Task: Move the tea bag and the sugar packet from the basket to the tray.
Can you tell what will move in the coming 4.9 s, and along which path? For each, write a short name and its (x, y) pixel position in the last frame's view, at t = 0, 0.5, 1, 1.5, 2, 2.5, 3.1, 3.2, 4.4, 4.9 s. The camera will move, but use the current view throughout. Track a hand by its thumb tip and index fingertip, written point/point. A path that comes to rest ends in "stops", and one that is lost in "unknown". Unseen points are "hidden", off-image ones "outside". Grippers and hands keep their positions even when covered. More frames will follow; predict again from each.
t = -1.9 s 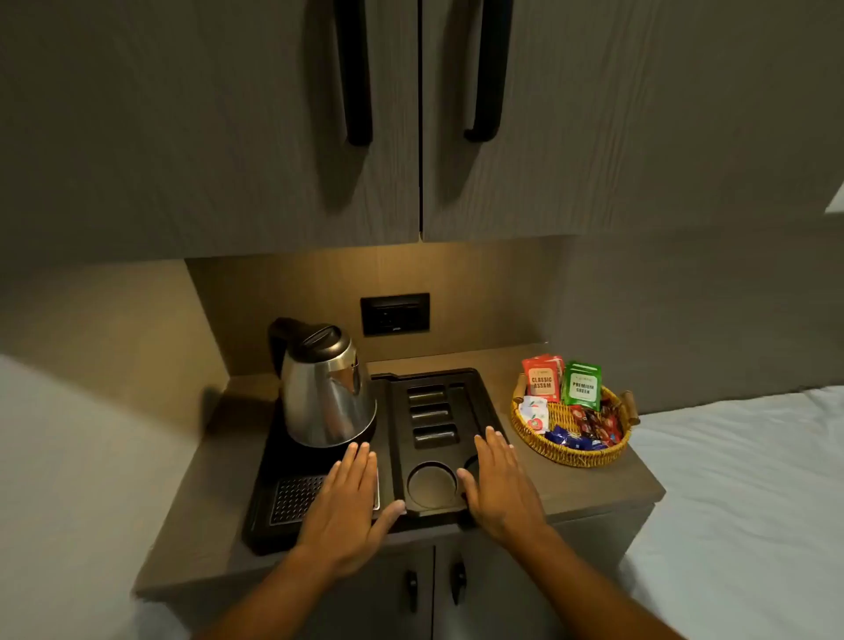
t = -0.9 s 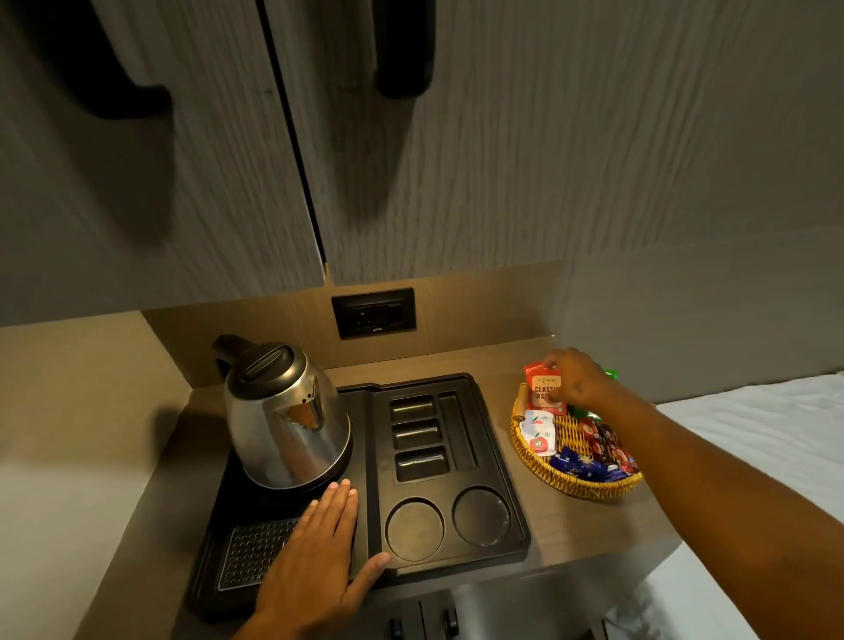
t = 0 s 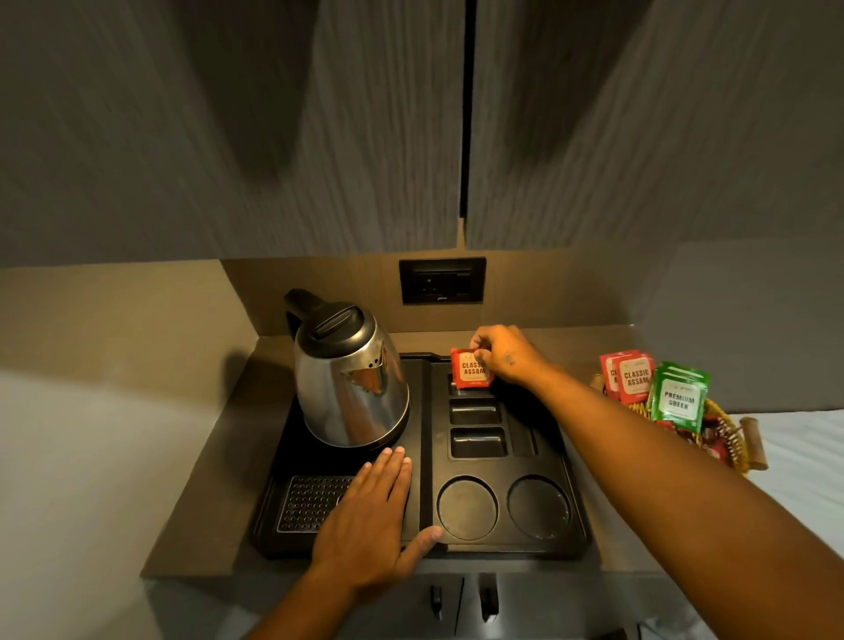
green Premium Green tea bag: (678, 400) (678, 395) (696, 392) (481, 397) (476, 397) stops
white sugar packet: (609, 428) (609, 428) (609, 428) hidden hidden hidden (609, 429) (613, 427) (479, 439) (479, 439)
blue sachet: (642, 467) (642, 467) (642, 467) (642, 467) (642, 467) (642, 467) (642, 467) (642, 467) (638, 463) (617, 432)
right hand: (474, 355)/(471, 354) (664, 413)/(682, 380) (690, 388)/(691, 383) (475, 391)/(476, 386) (489, 388)/(483, 372) (506, 366)/(495, 353) (614, 440)/(613, 422) (615, 438)/(618, 429) (639, 478)/(627, 448) (626, 447)/(625, 442)

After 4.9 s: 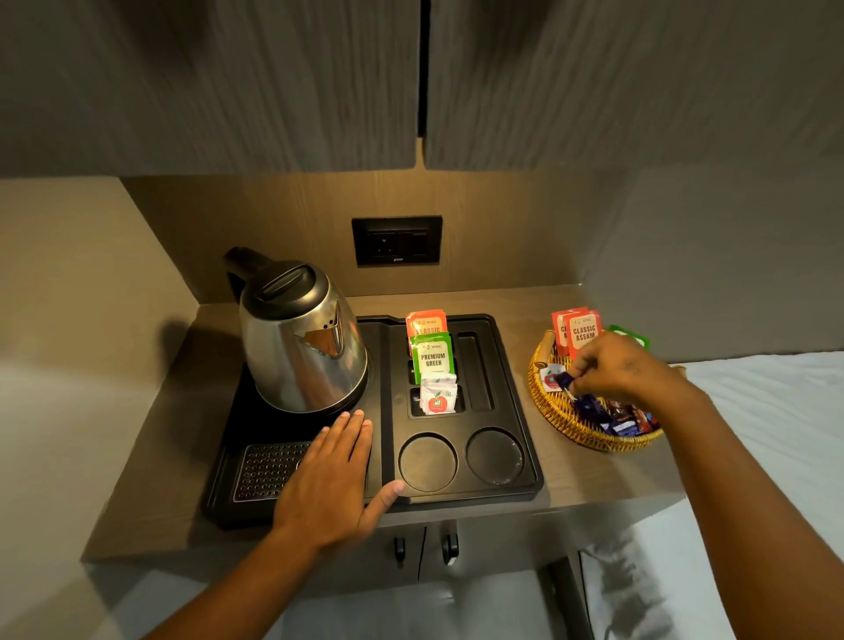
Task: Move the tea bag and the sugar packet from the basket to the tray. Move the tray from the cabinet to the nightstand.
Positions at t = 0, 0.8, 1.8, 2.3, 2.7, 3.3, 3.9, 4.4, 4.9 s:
red Classic Assam tea bag: (426, 325) (426, 325) (426, 325) (426, 325) (426, 325) (426, 325) (426, 325) (708, 440) hidden
green Premium Green tea bag: (433, 358) (433, 358) (433, 358) (433, 358) (433, 358) (433, 358) (433, 358) (691, 488) hidden
white sugar packet: (438, 395) (438, 395) (438, 395) (438, 395) (438, 395) (438, 395) (438, 395) (666, 528) hidden
blue sachet: (566, 381) (472, 350) (472, 350) (472, 350) (472, 350) (472, 350) (472, 350) (755, 485) hidden
red coffee stick sachet: (624, 391) (624, 391) (514, 365) (469, 354) (466, 369) (469, 378) (469, 378) (730, 521) hidden
black plastic tray: (380, 417) (380, 417) (380, 417) (380, 417) (380, 417) (380, 418) (359, 426) (576, 562) outside
steel electric kettle: (302, 339) (302, 339) (302, 339) (302, 339) (302, 339) (302, 339) (302, 339) (519, 437) hidden
left hand: (400, 478)/(369, 415) (400, 479)/(367, 421) (399, 478)/(369, 415) (399, 478)/(370, 418) (399, 478)/(370, 416) (245, 414)/(236, 419) (186, 383)/(193, 398) (385, 419)/(380, 460) outside
right hand: (573, 396)/(572, 391) (516, 329)/(526, 328) (604, 373)/(629, 375) (463, 372)/(480, 373) (471, 380)/(480, 377) (495, 398)/(504, 401) (504, 359)/(511, 381) (821, 546)/(788, 559) unknown

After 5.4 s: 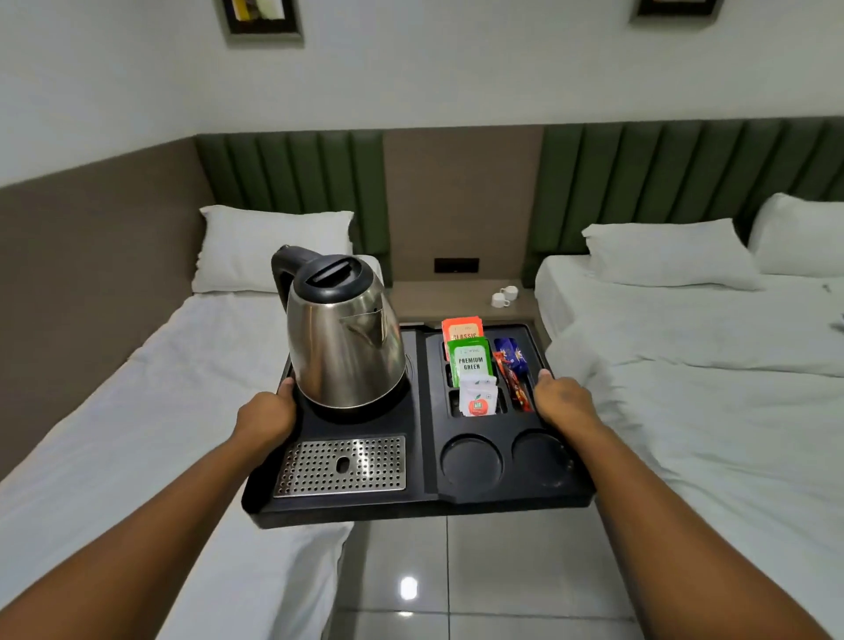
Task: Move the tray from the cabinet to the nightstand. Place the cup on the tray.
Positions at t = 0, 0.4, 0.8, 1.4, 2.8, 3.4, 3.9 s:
red Classic Assam tea bag: (463, 330) (466, 253) (465, 224) (456, 258) (456, 282) stops
green Premium Green tea bag: (470, 359) (470, 272) (467, 237) (458, 267) (457, 288) stops
white sugar packet: (477, 396) (473, 297) (470, 257) (459, 281) (458, 295) stops
blue sachet: (510, 354) (497, 274) (487, 240) (471, 269) (468, 287) stops
red coffee stick sachet: (512, 381) (497, 290) (487, 252) (470, 277) (467, 292) stops
black plastic tray: (419, 420) (438, 302) (444, 253) (443, 274) (444, 289) stops
steel electric kettle: (343, 333) (396, 244) (415, 217) (422, 258) (419, 285) stops
small white cup: (500, 301) (500, 301) (500, 301) (500, 301) hidden (501, 298) (456, 304)
small white cup: (510, 293) (510, 293) (510, 293) (510, 293) (510, 293) (509, 292) (473, 300)
left hand: (287, 376)/(277, 414) (359, 278)/(354, 307) (387, 238)/(384, 260) (402, 274)/(401, 282) (421, 291)/(414, 294) (498, 300)/(500, 292) (457, 307)/(458, 297)
right hand: (544, 371)/(556, 394) (516, 280)/(523, 301) (500, 243)/(506, 257) (481, 275)/(479, 274) (487, 285)/(491, 286) (506, 295)/(512, 286) (470, 304)/(473, 295)

